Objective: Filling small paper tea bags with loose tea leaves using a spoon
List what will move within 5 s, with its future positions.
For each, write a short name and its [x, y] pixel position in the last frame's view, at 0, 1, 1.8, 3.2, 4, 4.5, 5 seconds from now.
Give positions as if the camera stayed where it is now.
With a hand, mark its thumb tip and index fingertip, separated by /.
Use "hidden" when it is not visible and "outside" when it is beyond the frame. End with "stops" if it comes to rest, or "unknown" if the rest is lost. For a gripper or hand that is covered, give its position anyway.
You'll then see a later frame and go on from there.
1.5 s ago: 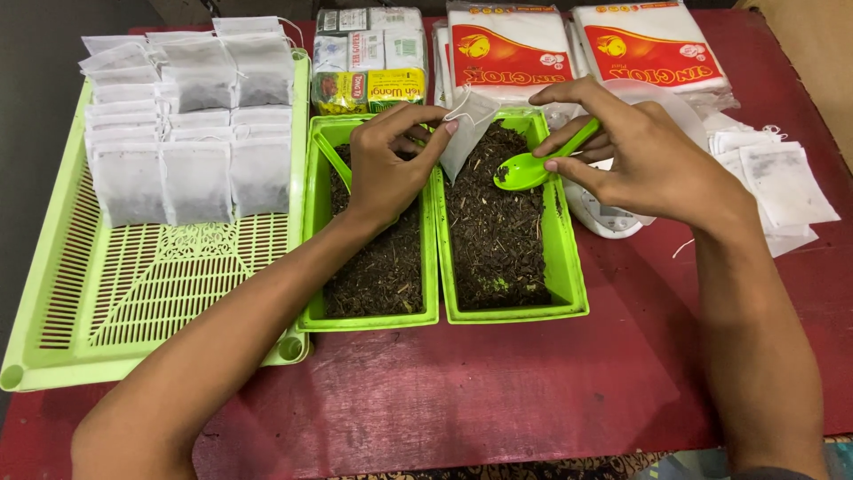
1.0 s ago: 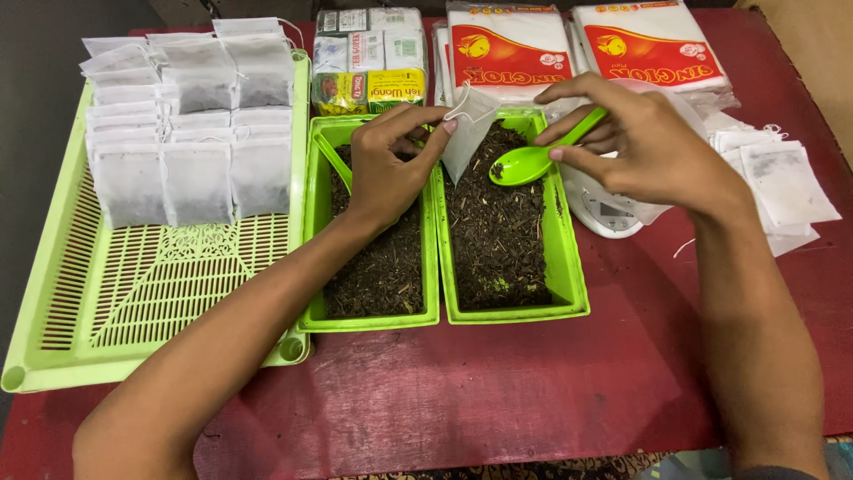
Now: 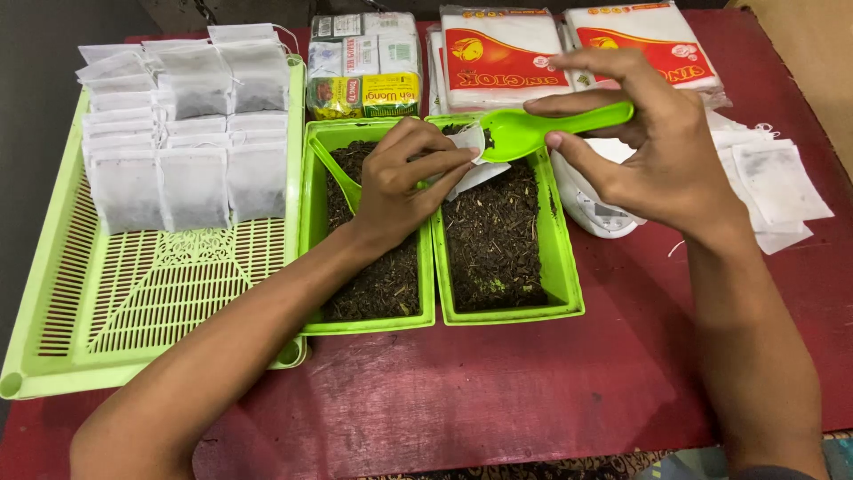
green plastic spoon: [550, 129] [572, 101] [555, 143] [564, 104] [555, 86] [520, 125] [529, 149]
white paper tea bag: [472, 160] [460, 138] [462, 140] [476, 173] [453, 136] [449, 125] [451, 130]
left hand: [474, 165]/[476, 151] [447, 130]/[440, 118] [449, 133]/[450, 118] [477, 157]/[462, 155] [443, 126]/[440, 116] [428, 111]/[434, 100] [435, 119]/[433, 105]
right hand: [545, 138]/[556, 66] [591, 107]/[575, 93] [569, 134]/[573, 125] [581, 89]/[591, 80] [566, 88]/[560, 82] [532, 129]/[516, 123] [537, 155]/[523, 141]

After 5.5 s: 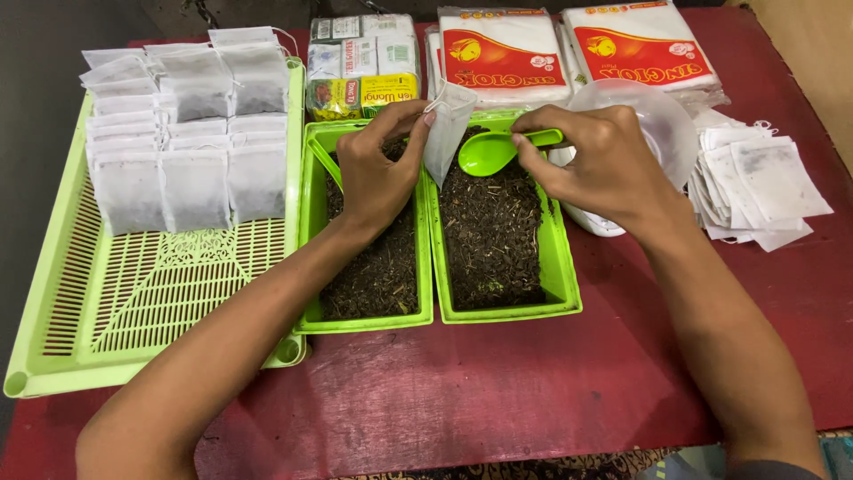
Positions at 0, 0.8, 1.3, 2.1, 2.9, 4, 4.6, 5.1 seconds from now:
green plastic spoon: [510, 144] [524, 142] [520, 139] [544, 115] [574, 96] [553, 150] [533, 145] [531, 139]
white paper tea bag: [448, 131] [443, 130] [452, 137] [457, 141] [470, 158] [458, 140] stops
left hand: [432, 118]/[429, 108] [422, 115]/[422, 108] [437, 129]/[426, 122] [444, 135]/[442, 136] [469, 153]/[461, 148] [444, 133]/[437, 129] stops
right hand: [518, 140]/[515, 132] [534, 135]/[534, 131] [528, 135]/[524, 131] [547, 111]/[550, 104] [585, 81]/[589, 73] [560, 143]/[563, 130] [551, 141]/[543, 129] [540, 131]/[538, 122]

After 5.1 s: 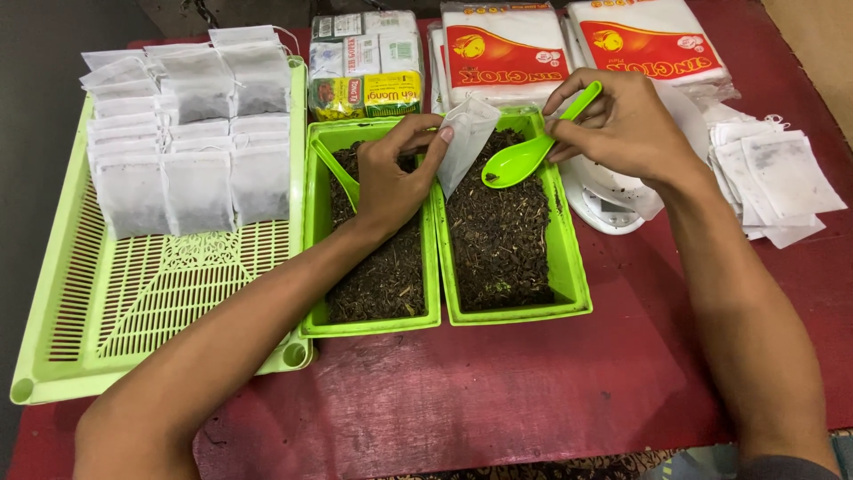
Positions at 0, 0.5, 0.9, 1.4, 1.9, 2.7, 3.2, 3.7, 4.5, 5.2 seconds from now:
green plastic spoon: [545, 140] [579, 84] [548, 86] [531, 133] [525, 101] stops
white paper tea bag: [465, 141] [470, 144] [468, 142] [456, 132] [468, 150] [481, 115] [477, 119] [474, 117] [504, 117] [477, 117]
left hand: [451, 136]/[448, 125] [457, 139]/[461, 127] [455, 136]/[455, 121] [441, 125]/[454, 112] [456, 144]/[474, 120] [474, 161]/[473, 130] [481, 164]/[479, 145] [473, 168]/[478, 137] [503, 183]/[492, 204] [480, 163]/[479, 151]
right hand: [548, 129]/[545, 120] [586, 63]/[600, 58] [557, 95]/[552, 89] [533, 126]/[523, 93] [492, 170]/[491, 163] [495, 149]/[487, 118] [484, 161]/[479, 136] [485, 164]/[478, 138] [495, 161]/[499, 142] [499, 157]/[485, 126]

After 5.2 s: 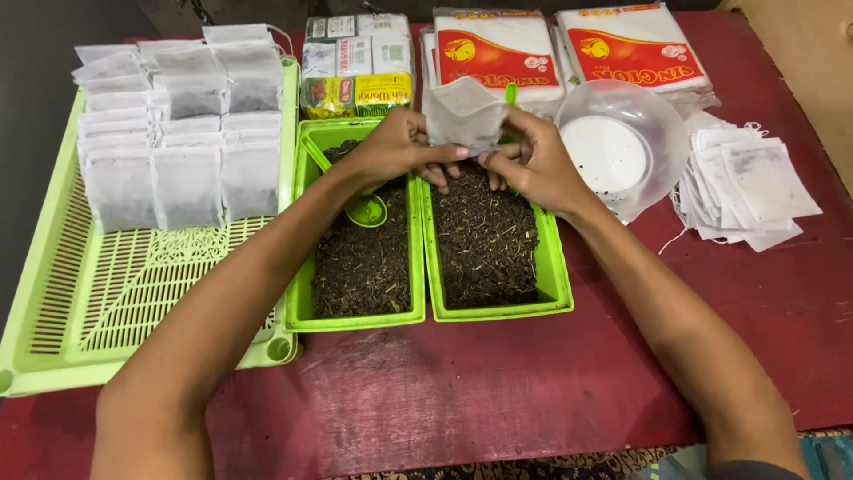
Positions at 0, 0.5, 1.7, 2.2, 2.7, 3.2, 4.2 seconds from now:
white paper tea bag: [464, 116] [488, 98] [468, 110] [454, 112] [468, 118] [467, 110] [470, 109]
left hand: [466, 161]/[466, 150] [459, 153]/[460, 149] [461, 163]/[461, 140] [460, 159]/[459, 147] [458, 163]/[462, 142] [455, 157]/[462, 135] [457, 159]/[460, 133]

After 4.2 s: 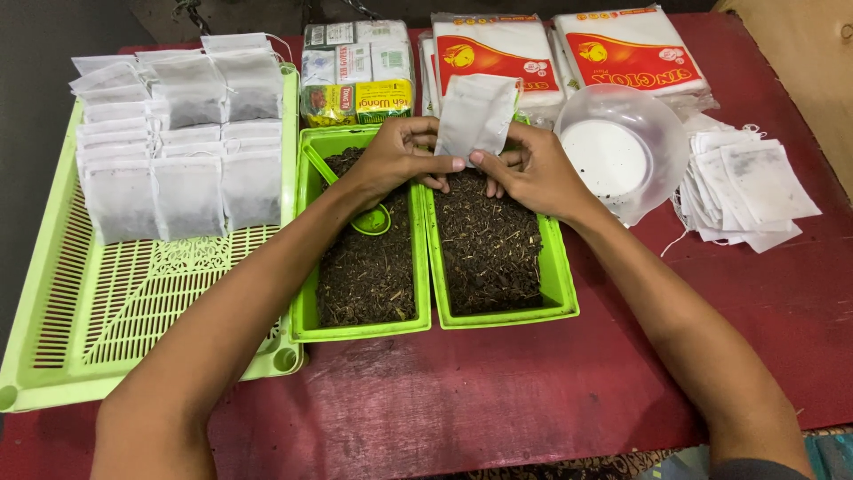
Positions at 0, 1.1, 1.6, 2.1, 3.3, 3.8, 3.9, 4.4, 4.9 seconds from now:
left hand: [462, 167]/[464, 141] [466, 165]/[464, 140] [465, 165]/[465, 141] [461, 151]/[463, 138] [458, 146]/[466, 140] [461, 149]/[454, 138] [459, 142]/[456, 141] [459, 155]/[463, 142] [464, 163]/[464, 137]

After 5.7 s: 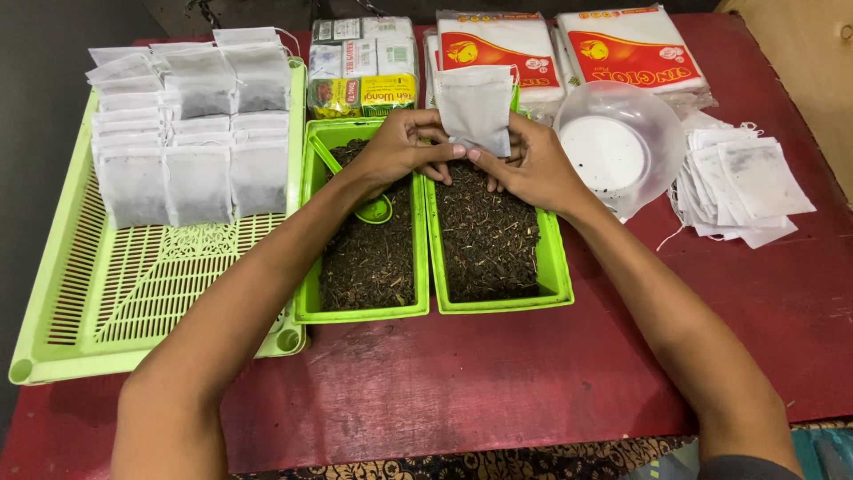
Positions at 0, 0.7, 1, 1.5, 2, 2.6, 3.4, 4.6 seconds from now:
left hand: [463, 154]/[465, 133] [461, 153]/[462, 133] [460, 145]/[460, 138] [464, 154]/[467, 134] [458, 131]/[459, 142] [460, 141]/[465, 135] [459, 137]/[464, 124] [463, 156]/[466, 131]
right hand: [474, 156]/[473, 134] [480, 166]/[475, 134] [476, 162]/[472, 133] [489, 136]/[477, 137] [477, 154]/[474, 138] [474, 160]/[470, 141] [480, 151]/[469, 134] [485, 150]/[473, 132]

